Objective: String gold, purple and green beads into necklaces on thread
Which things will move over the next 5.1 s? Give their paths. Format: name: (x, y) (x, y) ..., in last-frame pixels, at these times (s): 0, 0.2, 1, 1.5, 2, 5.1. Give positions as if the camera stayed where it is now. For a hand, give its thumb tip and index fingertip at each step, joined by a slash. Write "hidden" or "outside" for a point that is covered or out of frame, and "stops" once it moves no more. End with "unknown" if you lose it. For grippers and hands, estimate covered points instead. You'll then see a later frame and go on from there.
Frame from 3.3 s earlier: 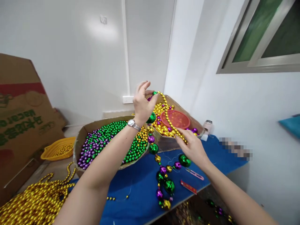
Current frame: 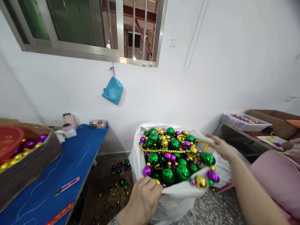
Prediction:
white sack of necklaces: (172, 172) (176, 170) (173, 171) (174, 172) (174, 172) (117, 178)
left hand: (159, 187)/(159, 192) (166, 195)/(164, 199) (160, 189)/(161, 192) (158, 188)/(159, 193) (157, 188)/(158, 193) unknown

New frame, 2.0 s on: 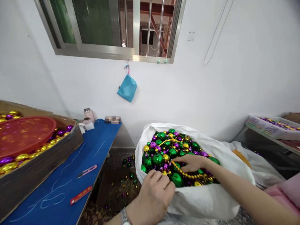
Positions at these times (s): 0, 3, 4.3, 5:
white sack of necklaces: (188, 174) (130, 171) hidden hidden
loose white thread: (52, 191) (52, 191) (52, 191) outside
right hand: (184, 169)/(173, 160) (98, 155)/(93, 152) outside (49, 208)/(50, 209)

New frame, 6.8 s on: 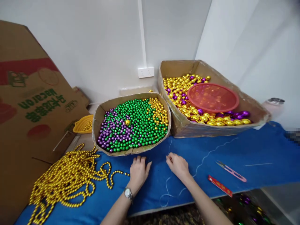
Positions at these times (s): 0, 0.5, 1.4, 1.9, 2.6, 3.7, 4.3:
long gold bead strand: (68, 176) (68, 176) (68, 176) (68, 176) (54, 188) (48, 198) (47, 199)
loose white thread: (180, 191) (186, 187) (181, 191) (173, 195) (172, 197) (174, 199) (191, 187)
left hand: (148, 162)/(146, 160) (147, 160)/(148, 165) (156, 172)/(155, 169) (144, 176)/(145, 176) (153, 163)/(156, 165) (158, 175)/(158, 178) (158, 173)/(161, 178)
right hand: (167, 158)/(169, 158) (158, 170)/(159, 174) (161, 158)/(161, 154) (152, 161)/(150, 157) (159, 161)/(154, 161) (160, 171)/(158, 173) (161, 174)/(156, 172)

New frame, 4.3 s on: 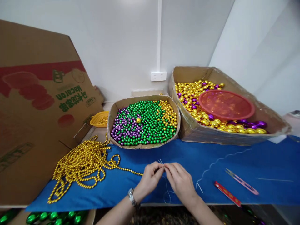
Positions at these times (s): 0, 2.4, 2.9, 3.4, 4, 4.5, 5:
long gold bead strand: (83, 164) (86, 161) (82, 162) (82, 168) (81, 170) (88, 162) (88, 163)
loose white thread: (197, 184) hidden hidden (216, 179) (212, 172) (218, 161) (218, 161)
left hand: (165, 167)/(167, 172) (56, 125)/(61, 136) outside (98, 166)/(97, 164) (170, 171)/(167, 173) (139, 182)/(143, 180) (137, 191)/(139, 192)

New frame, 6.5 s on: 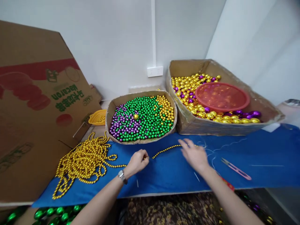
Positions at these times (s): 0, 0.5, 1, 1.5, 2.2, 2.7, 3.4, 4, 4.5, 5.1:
long gold bead strand: (83, 162) (84, 157) (91, 154) (82, 161) (88, 154) (84, 160) stops
short gold bead strand on thread: (168, 149) (184, 139) (214, 140) (214, 140) (214, 140) (214, 140) (214, 140) (217, 140) (194, 144) (188, 144)
pink thread snips: (237, 169) (237, 169) (231, 163) (183, 156) (211, 157) (228, 175) outside outside (237, 164) (238, 170)
long thin beading needle: (264, 166) (264, 166) (264, 166) (264, 166) (264, 166) (264, 166) (264, 166) (264, 166) (264, 166) (230, 153)
left hand: (147, 157)/(148, 158) (134, 156)/(130, 159) (139, 153)/(136, 157) (139, 153)/(136, 157) (151, 151)/(151, 152) (197, 161)/(203, 160) (261, 187)/(258, 191) (264, 182)/(261, 187) (169, 129)/(168, 130) (178, 152)/(178, 156)
right hand: (184, 148)/(179, 141) (193, 143)/(193, 138) (232, 166)/(234, 163) (183, 158)/(181, 153) (209, 157)/(207, 153) (218, 175)/(218, 179) outside (299, 214)/(292, 206) (234, 165)/(237, 160) (261, 161)/(250, 160)

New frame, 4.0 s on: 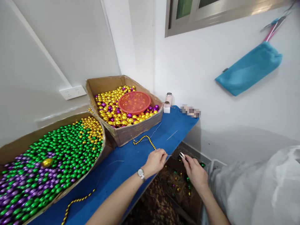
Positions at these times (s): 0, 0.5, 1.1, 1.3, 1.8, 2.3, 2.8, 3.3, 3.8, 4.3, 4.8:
short gold bead strand on thread: (144, 138) (127, 155) (122, 158) (122, 159) (120, 160) (120, 160) (120, 160) (122, 157) (158, 130) (140, 142) (138, 140)
pink thread snips: (184, 157) (155, 151) (156, 155) stops
long thin beading needle: (172, 135) (172, 135) (154, 142) (147, 145) (114, 183) (115, 182) (114, 184) (109, 183) (152, 91) (124, 99) (114, 90)
left hand: (165, 154)/(166, 158) (81, 164)/(83, 164) (101, 181)/(105, 183) (104, 183)/(108, 185) (103, 186)/(109, 187) (104, 186)/(109, 186) (104, 185)/(110, 185) (100, 178)/(103, 182) (111, 185)/(114, 184) (76, 170)/(81, 170) (90, 163)/(94, 162)
right hand: (184, 160)/(183, 156) (159, 150)/(159, 145) (167, 139)/(164, 141) (146, 150)/(144, 148) (114, 187)/(109, 188) (114, 188)/(108, 189) (112, 189)/(108, 191) (109, 187)/(107, 186) (139, 96)/(140, 99) (111, 123)/(114, 123) (105, 118)/(104, 115)

